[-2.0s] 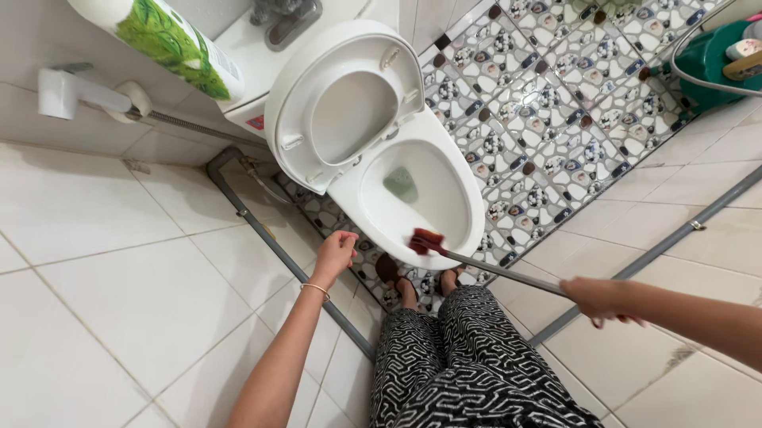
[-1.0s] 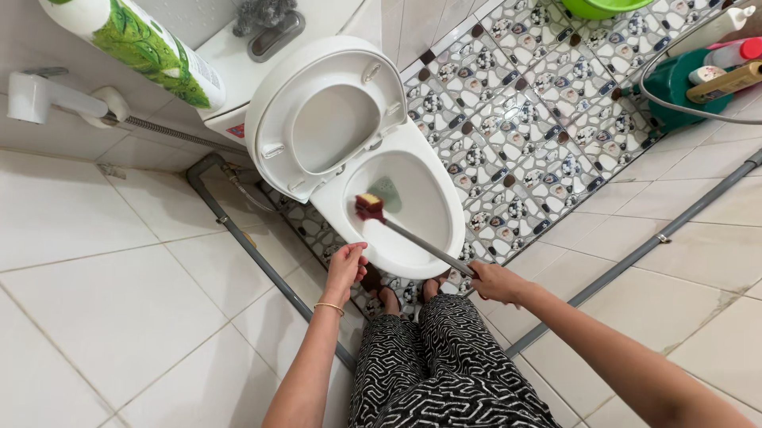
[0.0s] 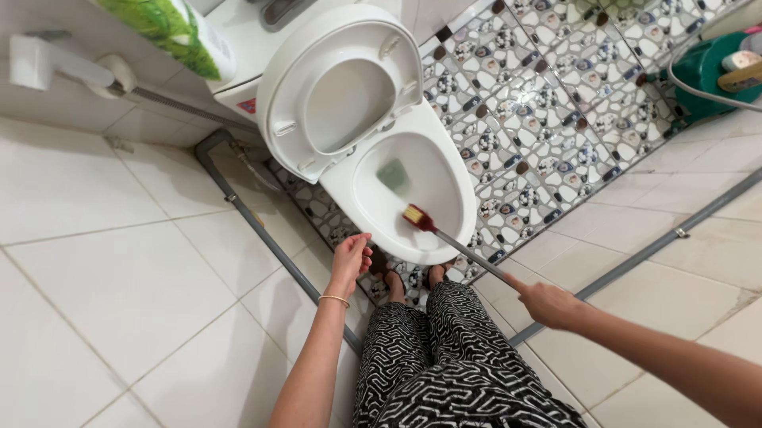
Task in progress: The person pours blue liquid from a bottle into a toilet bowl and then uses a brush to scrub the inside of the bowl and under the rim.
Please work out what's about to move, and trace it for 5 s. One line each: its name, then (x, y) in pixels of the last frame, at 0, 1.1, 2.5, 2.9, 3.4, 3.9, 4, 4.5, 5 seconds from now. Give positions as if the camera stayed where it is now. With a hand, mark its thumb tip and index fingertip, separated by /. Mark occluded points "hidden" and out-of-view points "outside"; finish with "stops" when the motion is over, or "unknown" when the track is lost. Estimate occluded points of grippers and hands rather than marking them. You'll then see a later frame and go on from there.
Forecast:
long-handled toilet brush with red head: (473, 256) (491, 226) (484, 181) (470, 191) (386, 227) (416, 179) (405, 200) (392, 205) (421, 239)
left hand: (364, 240)/(372, 239) (355, 242)/(363, 240) (352, 240)/(359, 236) (352, 237)/(359, 233) (350, 239)/(356, 235) (351, 239)/(358, 235) (351, 238)/(359, 235) (356, 242)/(362, 238) (358, 243)/(363, 239)
right hand: (504, 298)/(488, 269) (549, 232)/(521, 210) (550, 217)/(520, 192) (521, 220)/(500, 200) (394, 252)/(396, 261) (420, 193)/(413, 199) (406, 209)/(408, 217) (390, 224)/(396, 228) (435, 293)/(436, 293)

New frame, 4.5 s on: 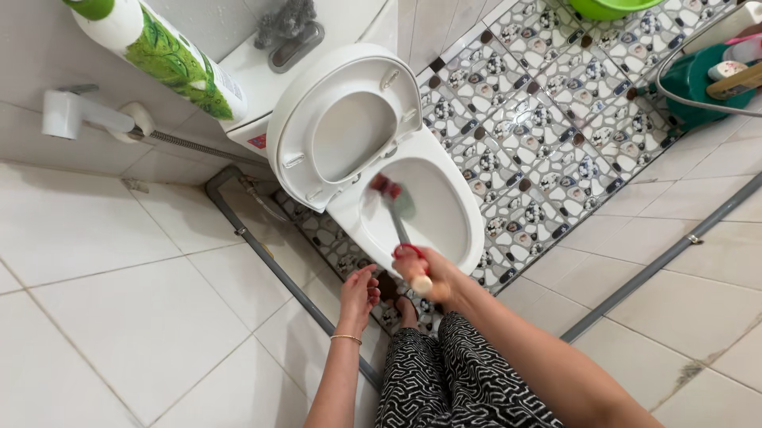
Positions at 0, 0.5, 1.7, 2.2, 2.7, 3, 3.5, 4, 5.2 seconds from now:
long-handled toilet brush with red head: (401, 232) (433, 263) (471, 220) (490, 181) (485, 180) (504, 162) (524, 146) (512, 107) (516, 80)
left hand: (368, 270)/(374, 266) (370, 271)/(375, 267) (390, 267)/(397, 267) (451, 226)/(455, 222) (508, 177)/(532, 177) (531, 148)/(559, 145) (539, 126)/(554, 120) (537, 75)/(547, 67) (538, 51)/(546, 42)
right hand: (401, 250)/(407, 254) (452, 317)/(453, 316) (515, 242)/(498, 224) (539, 181)/(532, 183) (546, 175)/(536, 176) (578, 148)/(557, 150) (580, 124)/(561, 131) (595, 60)/(570, 70) (594, 25)/(572, 32)

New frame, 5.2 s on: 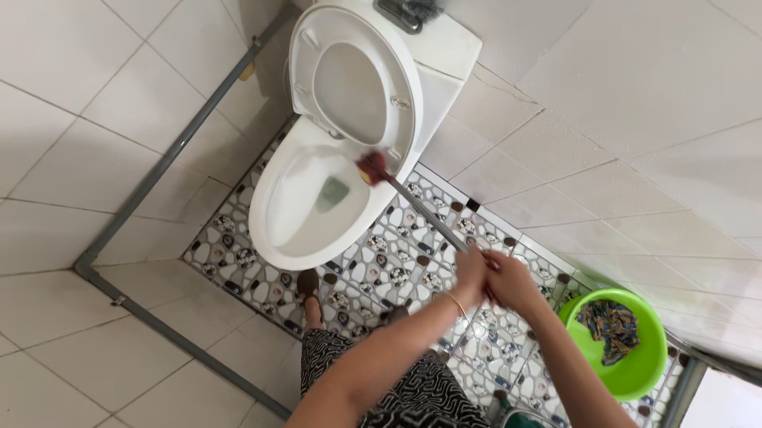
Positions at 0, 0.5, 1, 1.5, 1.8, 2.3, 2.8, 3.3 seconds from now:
long-handled toilet brush with red head: (432, 220) (427, 223) (415, 205) (434, 213) (388, 215) (347, 233) (344, 228) (351, 179)
left hand: (467, 244)/(477, 251) (469, 246)/(479, 254) (455, 230)/(466, 243) (469, 239)/(475, 246) (414, 238)/(419, 249) (364, 255)/(368, 260) (360, 251)/(352, 257) (388, 205)/(385, 207)
right hand: (476, 264)/(473, 252) (471, 259)/(467, 252) (459, 245)/(456, 233) (476, 264)/(472, 251) (418, 268)/(421, 245) (440, 282)/(448, 270) (435, 295)/(440, 288) (482, 321)/(482, 312)

